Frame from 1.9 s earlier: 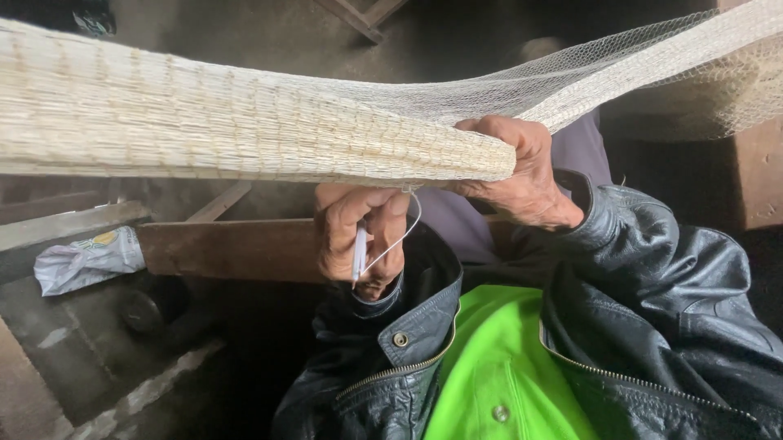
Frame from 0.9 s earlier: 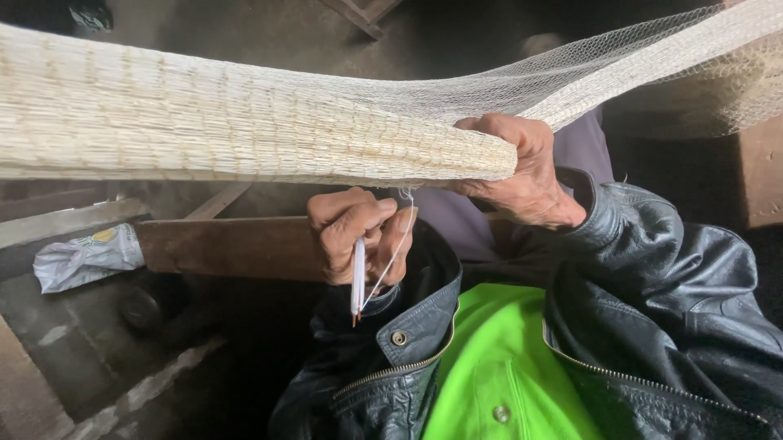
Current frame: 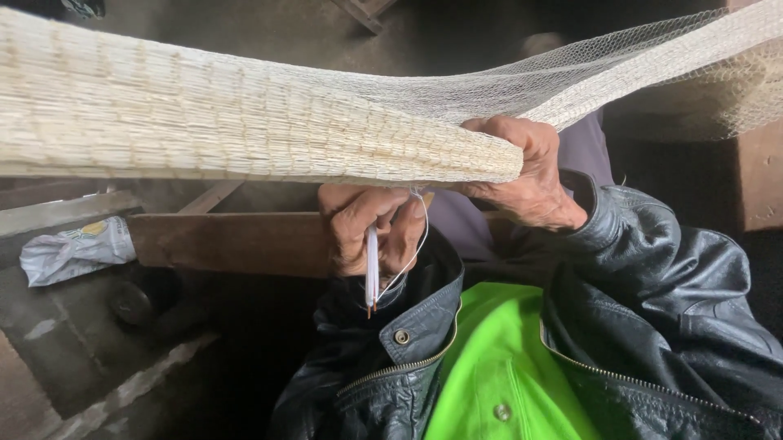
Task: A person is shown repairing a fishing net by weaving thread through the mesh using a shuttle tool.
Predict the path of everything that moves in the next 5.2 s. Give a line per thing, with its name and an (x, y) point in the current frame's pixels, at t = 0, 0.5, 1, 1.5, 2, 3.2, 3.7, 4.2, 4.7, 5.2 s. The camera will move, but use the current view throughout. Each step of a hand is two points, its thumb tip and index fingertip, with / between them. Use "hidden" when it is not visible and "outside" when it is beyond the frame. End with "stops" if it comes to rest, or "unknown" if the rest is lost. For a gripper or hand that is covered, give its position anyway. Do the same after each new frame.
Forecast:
cream fishing net: (398, 144) (397, 144) (399, 139) (395, 147) (394, 126) (393, 177) (393, 197) (440, 144) (415, 128) (410, 147)
netting shuttle with white thread: (372, 242) (387, 245) (357, 251) (348, 249) (360, 261) (378, 275) (374, 243) (377, 288) (388, 274) (399, 270)
left hand: (423, 211)/(405, 194) (437, 210)/(424, 197) (407, 234)/(395, 227) (378, 224)/(356, 245) (404, 226)/(364, 254) (382, 229)/(405, 242) (384, 207)/(388, 225) (414, 232)/(401, 237) (425, 231)/(418, 230) (431, 219)/(428, 221)
right hand: (443, 191)/(483, 178) (441, 190)/(480, 178) (441, 184)/(484, 175) (440, 188)/(481, 183) (441, 193)/(484, 161) (537, 191)/(483, 190) (614, 201)/(511, 201) (547, 202)/(580, 193) (470, 205)/(508, 164) (465, 212)/(511, 177)

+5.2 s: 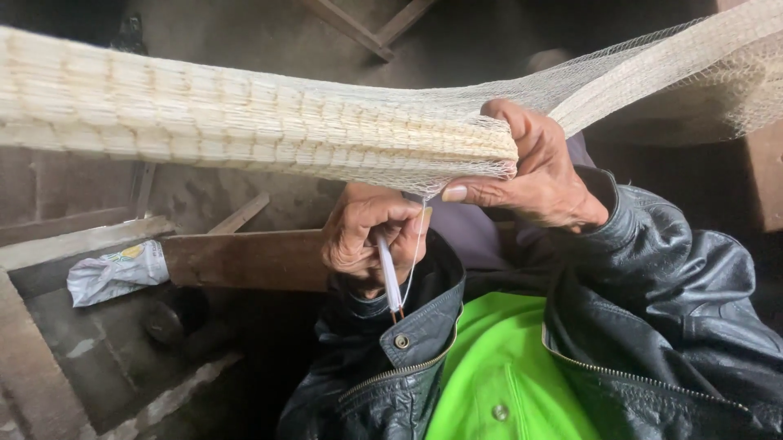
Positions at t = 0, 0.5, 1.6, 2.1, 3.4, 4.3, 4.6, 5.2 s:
cream fishing net: (394, 142) (397, 151) (388, 149) (384, 152) (383, 159) (382, 166) (385, 169) (378, 182)
netting shuttle with white thread: (384, 253) (398, 250) (355, 268) (357, 260) (350, 273) (374, 278) (371, 277) (353, 283)
left hand: (414, 205)/(410, 206) (419, 205)/(421, 211) (393, 248)/(380, 240) (396, 259)/(392, 215) (394, 228)/(392, 220) (405, 230)/(391, 257) (360, 245)/(408, 229) (355, 254)/(379, 227)
right hand: (448, 200)/(489, 165) (450, 200)/(489, 173) (436, 199)/(499, 175) (435, 199)/(495, 177) (434, 203)/(482, 184) (430, 216)/(482, 194) (434, 215)/(482, 193) (416, 229)/(466, 209)

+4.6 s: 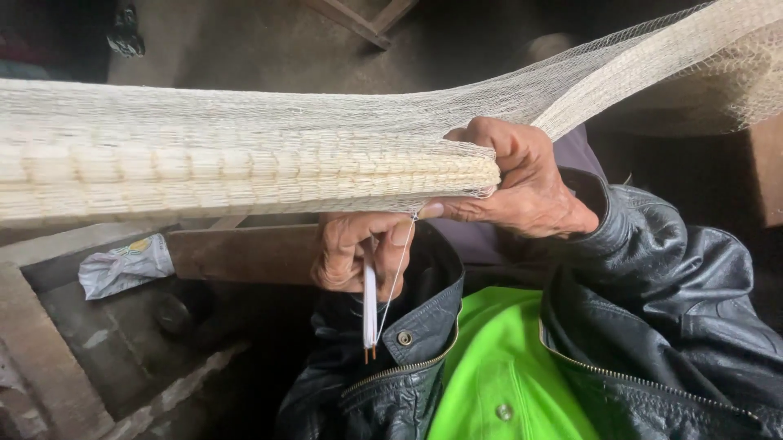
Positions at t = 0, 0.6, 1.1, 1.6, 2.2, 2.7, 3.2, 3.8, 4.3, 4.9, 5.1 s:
cream fishing net: (379, 167) (372, 182) (372, 171) (373, 179) (377, 181) (374, 172) (371, 170) (374, 160) (376, 141) stops
netting shuttle with white thread: (369, 275) (351, 282) (372, 278) (378, 279) (369, 276) (359, 278) (365, 269) (383, 272) (377, 260) stops
left hand: (358, 243)/(407, 225) (353, 252)/(377, 224) (395, 246)/(392, 226) (417, 226)/(409, 222) (397, 234)/(393, 228) (394, 237)/(387, 227) (402, 231)/(389, 218) (409, 237)/(413, 237) (412, 217)/(412, 205) (406, 223)/(402, 210) (407, 220)/(409, 207)
right hand: (431, 214)/(481, 191) (412, 230)/(464, 208) (410, 221)/(465, 197) (417, 222)/(470, 202) (429, 218)/(471, 205) (419, 215)/(470, 200) (415, 215)/(466, 196) (419, 214)/(467, 193) (426, 196)/(473, 175) stops

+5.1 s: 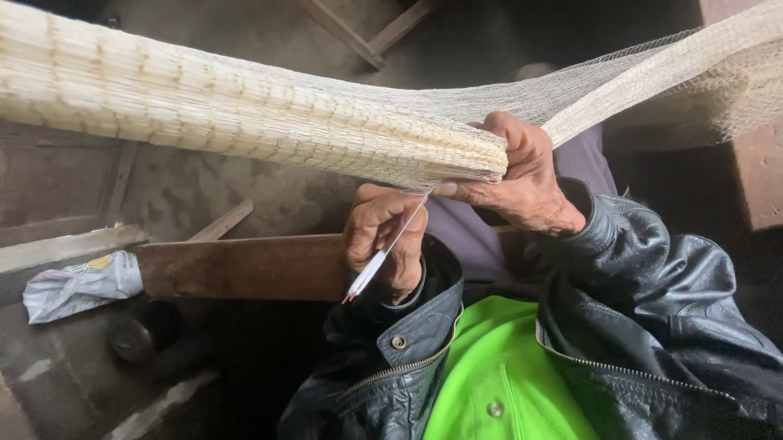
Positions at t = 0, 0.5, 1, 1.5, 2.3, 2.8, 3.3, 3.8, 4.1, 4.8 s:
cream fishing net: (387, 139) (390, 150) (390, 147) (390, 139) (386, 147) stops
netting shuttle with white thread: (378, 259) (362, 240) (380, 252) (368, 259) (385, 260) (392, 255) (374, 267) (347, 253) (376, 275) (361, 263)
left hand: (414, 215)/(416, 203) (413, 206)/(410, 202) (418, 209)/(408, 209) (403, 210)/(388, 194) (406, 231)/(398, 204) (421, 218)/(415, 201) (400, 224)/(392, 209) (361, 255)/(399, 228) (395, 251)/(408, 215) (402, 261)/(391, 235)
right hand: (435, 196)/(486, 170) (439, 199)/(482, 179) (429, 200)/(480, 176) (431, 188)/(486, 166) (425, 201)/(478, 179) (431, 202)/(482, 179) (430, 206)/(479, 183) stops

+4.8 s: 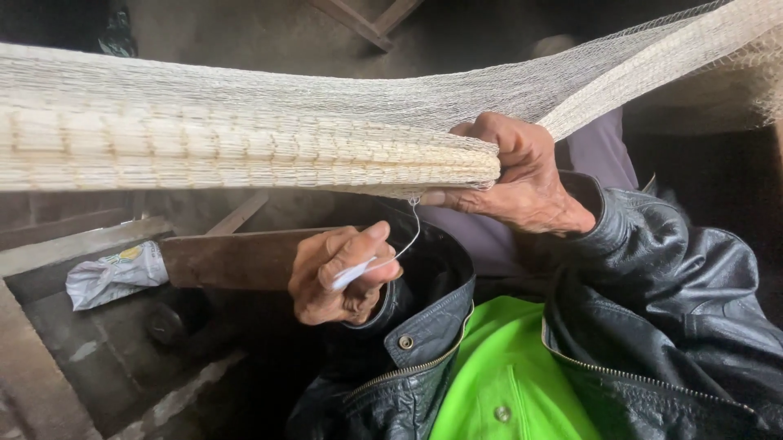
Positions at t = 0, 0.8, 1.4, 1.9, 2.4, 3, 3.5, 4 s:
cream fishing net: (380, 153) (383, 158) (374, 159) (373, 161) (379, 161) (386, 162) (384, 143) (404, 105)
netting shuttle with white thread: (357, 269) (397, 317) (375, 319) (433, 294) (438, 302) (412, 273) (385, 283) (395, 272)
left hand: (399, 266)/(388, 240) (444, 369)/(416, 285) (380, 356)/(400, 297) (478, 321)/(481, 275) (490, 299)/(503, 260) (437, 258)/(488, 248) (420, 265)/(470, 251) (411, 310)/(451, 270)
right hand: (424, 209)/(475, 184) (443, 200)/(479, 184) (430, 207)/(484, 186) (427, 212)/(473, 187) (434, 214)/(481, 183) (453, 200)/(495, 179) (441, 194)/(480, 164) (462, 178)/(513, 145)

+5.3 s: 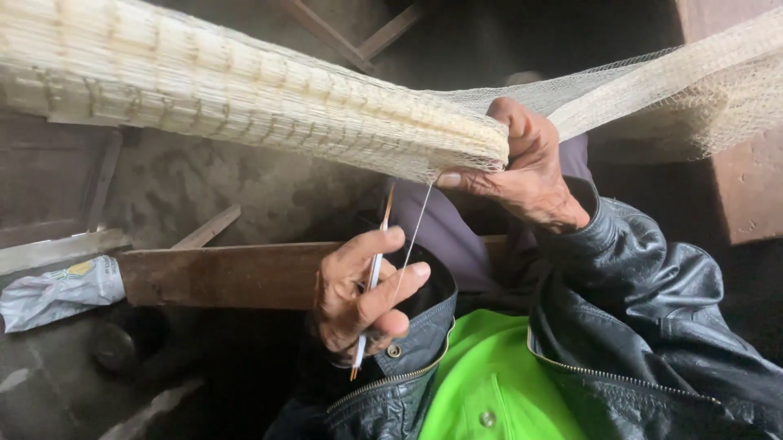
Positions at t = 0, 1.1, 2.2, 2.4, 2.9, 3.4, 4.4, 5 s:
cream fishing net: (389, 126) (387, 132) (380, 130) (380, 131) (375, 141) (380, 139) stops
netting shuttle with white thread: (372, 281) (361, 287) (348, 301) (349, 307) (311, 318) (286, 292) (338, 286) (453, 298)
left hand: (401, 325)/(416, 274) (395, 286)/(383, 260) (373, 300)/(374, 297) (365, 319)/(363, 292) (349, 288)/(343, 278) (338, 293)/(354, 263) (384, 293)/(397, 282) (501, 302)/(508, 293)
right hand: (438, 184)/(488, 158) (448, 195)/(486, 165) (441, 186)/(483, 160) (440, 187)/(483, 159) (434, 192)/(472, 171) (436, 197)/(479, 168) (434, 185)/(477, 160) (454, 173)/(474, 152)

